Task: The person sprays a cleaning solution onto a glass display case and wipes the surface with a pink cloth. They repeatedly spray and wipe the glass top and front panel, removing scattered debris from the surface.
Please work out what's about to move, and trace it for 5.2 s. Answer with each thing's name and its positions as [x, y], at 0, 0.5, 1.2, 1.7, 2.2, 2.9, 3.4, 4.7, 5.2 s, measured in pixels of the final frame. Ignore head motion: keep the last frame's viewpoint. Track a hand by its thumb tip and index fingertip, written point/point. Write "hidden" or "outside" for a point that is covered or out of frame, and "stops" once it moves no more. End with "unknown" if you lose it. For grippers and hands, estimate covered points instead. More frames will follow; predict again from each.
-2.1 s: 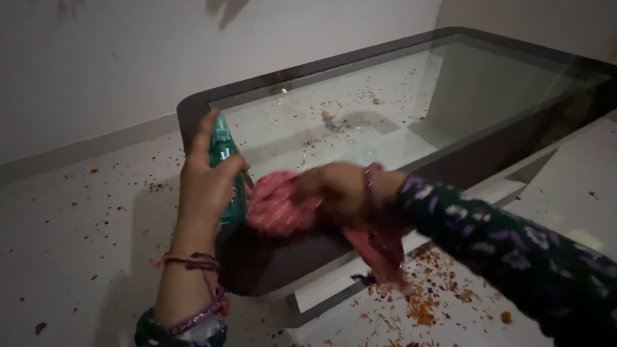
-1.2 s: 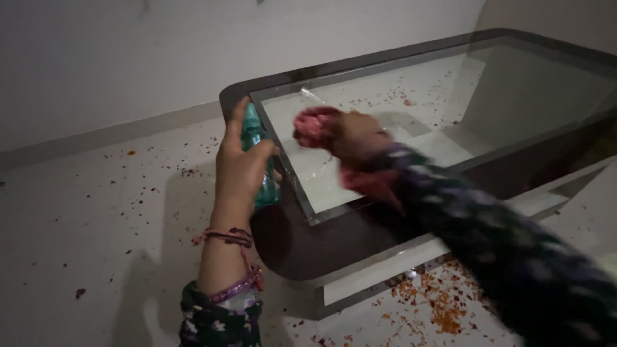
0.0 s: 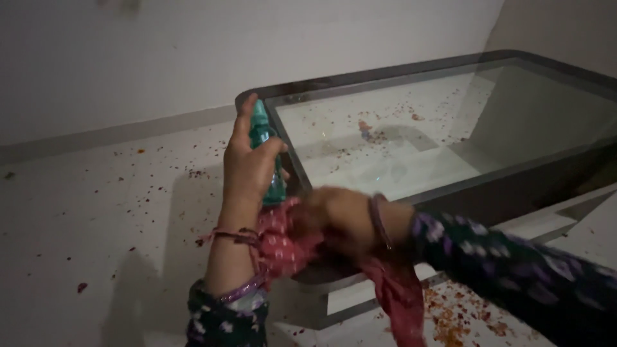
teal spray bottle: [267, 152] [266, 152] [288, 151] [283, 142] [285, 148] [282, 147] [265, 140] [289, 155] [284, 140]
pink patterned cloth: [304, 246] [299, 202] [321, 189] [320, 160] [324, 220] [347, 138] [311, 178] [312, 129] [326, 173]
left hand: [279, 146]/[253, 92] [279, 146]/[251, 94] [301, 144]/[276, 99] [296, 139]/[272, 91] [301, 142]/[274, 92] [297, 141]/[270, 94] [277, 138]/[245, 83] [300, 145]/[275, 104] [298, 134]/[272, 92]
right hand: [316, 237]/[291, 227] [286, 190]/[275, 161] [306, 170]/[297, 149] [305, 149]/[302, 123] [324, 227]/[294, 185] [336, 143]/[332, 127] [307, 178]/[292, 158] [306, 148]/[296, 137] [327, 171]/[303, 159]

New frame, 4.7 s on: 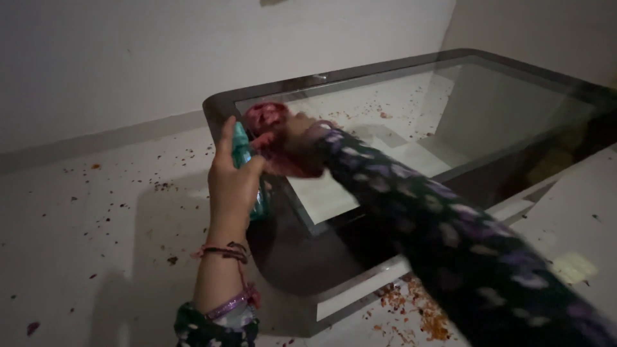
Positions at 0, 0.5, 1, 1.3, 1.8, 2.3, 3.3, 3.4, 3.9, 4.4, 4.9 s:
teal spray bottle: [248, 172] [243, 155] [241, 157] [239, 155] [235, 160] [215, 136] [220, 161] [222, 165] [221, 180] [207, 172] [206, 163]
pink patterned cloth: [275, 140] [290, 189] [276, 168] [272, 166] [266, 174] [268, 162] [310, 193] [288, 190] [316, 200] [290, 159] [247, 235]
left hand: [259, 161]/[230, 116] [257, 149]/[227, 103] [257, 152]/[226, 104] [255, 146]/[217, 99] [256, 160]/[234, 104] [231, 145]/[211, 82] [238, 163]/[225, 112] [239, 167]/[228, 118] [236, 181]/[237, 132] [227, 178]/[215, 118] [226, 166]/[213, 101]
right hand: [270, 161]/[258, 149] [291, 186]/[264, 174] [261, 170]/[257, 156] [257, 176]/[253, 161] [258, 178]/[259, 157] [261, 167]/[257, 147] [299, 194]/[297, 169] [294, 201]/[279, 175] [316, 202]/[307, 185] [285, 166]/[291, 147] [242, 232]/[240, 212]

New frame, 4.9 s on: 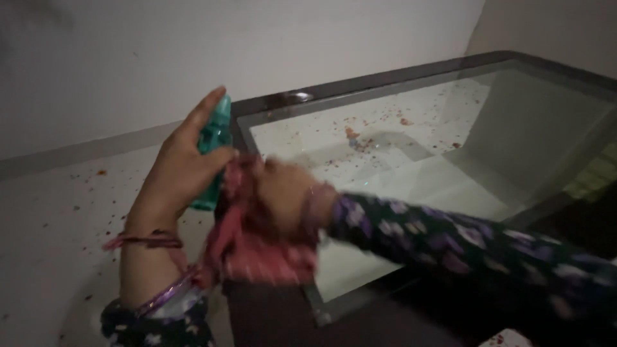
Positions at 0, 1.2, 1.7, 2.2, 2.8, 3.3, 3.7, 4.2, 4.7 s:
teal spray bottle: [213, 151] [222, 159] [219, 157] [226, 162] [223, 160] [226, 160] [228, 158] [231, 185] [243, 169]
pink patterned cloth: [255, 228] [273, 165] [273, 259] [287, 164] [271, 208] [320, 179] [274, 192] [295, 185] [268, 181]
left hand: [234, 155]/[222, 87] [236, 158]/[219, 99] [233, 158]/[215, 94] [241, 160]/[226, 104] [237, 155]/[218, 101] [238, 160]/[224, 105] [244, 153]/[225, 101] [254, 178]/[250, 134] [258, 166]/[252, 112]
right hand: [250, 225]/[249, 205] [267, 175]/[268, 152] [293, 260]/[281, 241] [282, 167]/[285, 151] [274, 210]/[264, 186] [317, 187]/[311, 169] [278, 189]/[270, 173] [292, 194]/[287, 175] [254, 158]/[253, 141]

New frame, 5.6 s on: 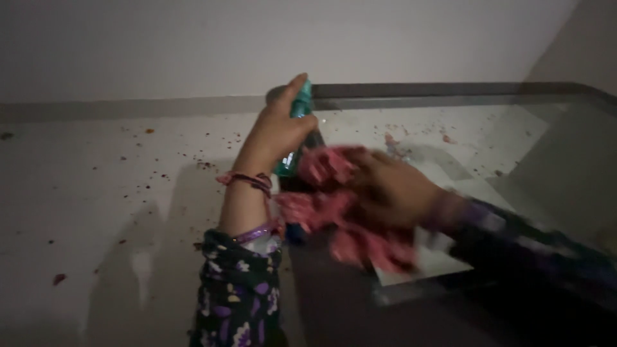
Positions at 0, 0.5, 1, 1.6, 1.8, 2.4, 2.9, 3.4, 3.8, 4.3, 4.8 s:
teal spray bottle: [296, 127] [301, 145] [290, 130] [292, 129] [294, 130] [322, 129] [342, 137] [326, 156] [331, 142] [305, 157] [325, 137]
pink patterned cloth: [337, 205] [337, 189] [359, 135] [311, 175] [336, 123] [363, 168] [401, 178] [360, 195] [366, 156] [342, 164] [254, 176]
left hand: [311, 124]/[304, 74] [318, 142]/[325, 91] [303, 131]/[298, 83] [309, 126]/[302, 73] [309, 131]/[307, 78] [337, 133]/[341, 85] [354, 142]/[355, 89] [338, 158]/[331, 104] [344, 146]/[337, 91] [326, 156]/[317, 104] [329, 152]/[320, 103]
right hand: [360, 210]/[345, 193] [345, 195]/[340, 175] [361, 130]/[367, 127] [306, 162]/[308, 143] [332, 134]/[327, 113] [380, 173]/[375, 162] [414, 185]/[400, 162] [362, 209]/[359, 187] [366, 165]/[365, 148] [340, 170]/[338, 154] [303, 174]/[300, 159]

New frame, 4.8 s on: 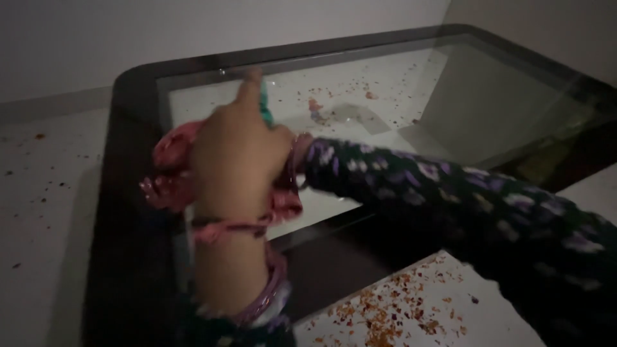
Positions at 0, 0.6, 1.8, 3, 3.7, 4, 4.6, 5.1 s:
teal spray bottle: [264, 112] [255, 162] [276, 109] [225, 146] [228, 125] [223, 124] [224, 107] [211, 117]
pink patterned cloth: [188, 172] [299, 138] [292, 113] [290, 167] [281, 148] [284, 112] [305, 106] [234, 119]
left hand: [273, 130]/[249, 70] [278, 174]/[278, 109] [288, 127]/[264, 68] [252, 135]/[220, 75] [253, 119]/[225, 56] [250, 117]/[229, 66] [243, 101]/[222, 38] [227, 107]/[203, 48]
right hand: [247, 158]/[241, 140] [321, 147]/[304, 127] [293, 120]/[289, 110] [305, 167]/[276, 145] [287, 151]/[267, 134] [289, 132]/[279, 120] [287, 125]/[288, 109] [230, 119]/[221, 102]

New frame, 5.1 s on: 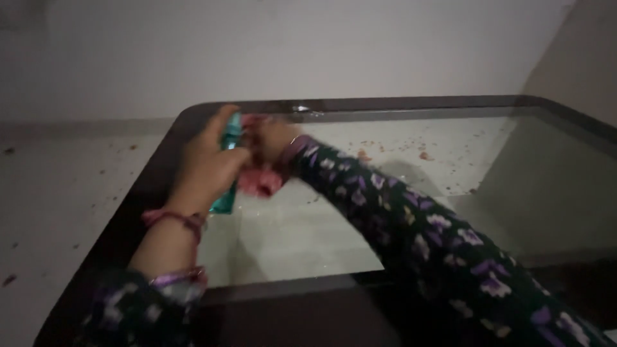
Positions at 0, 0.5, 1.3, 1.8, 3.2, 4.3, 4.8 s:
teal spray bottle: [228, 161] [230, 157] [253, 152] [228, 163] [253, 149] [278, 148] [241, 169]
pink patterned cloth: [258, 162] [274, 196] [309, 173] [314, 207] [303, 176] [344, 183] [388, 199]
left hand: [243, 155]/[234, 106] [243, 152]/[238, 105] [264, 162]/[271, 99] [238, 165]/[237, 116] [260, 159]/[258, 106] [287, 160]/[295, 105] [253, 168]/[252, 111]
right hand: [255, 162]/[251, 146] [267, 203]/[258, 183] [309, 177]/[300, 156] [312, 213]/[311, 189] [297, 176]/[279, 155] [352, 187]/[341, 171] [389, 212]/[361, 187]

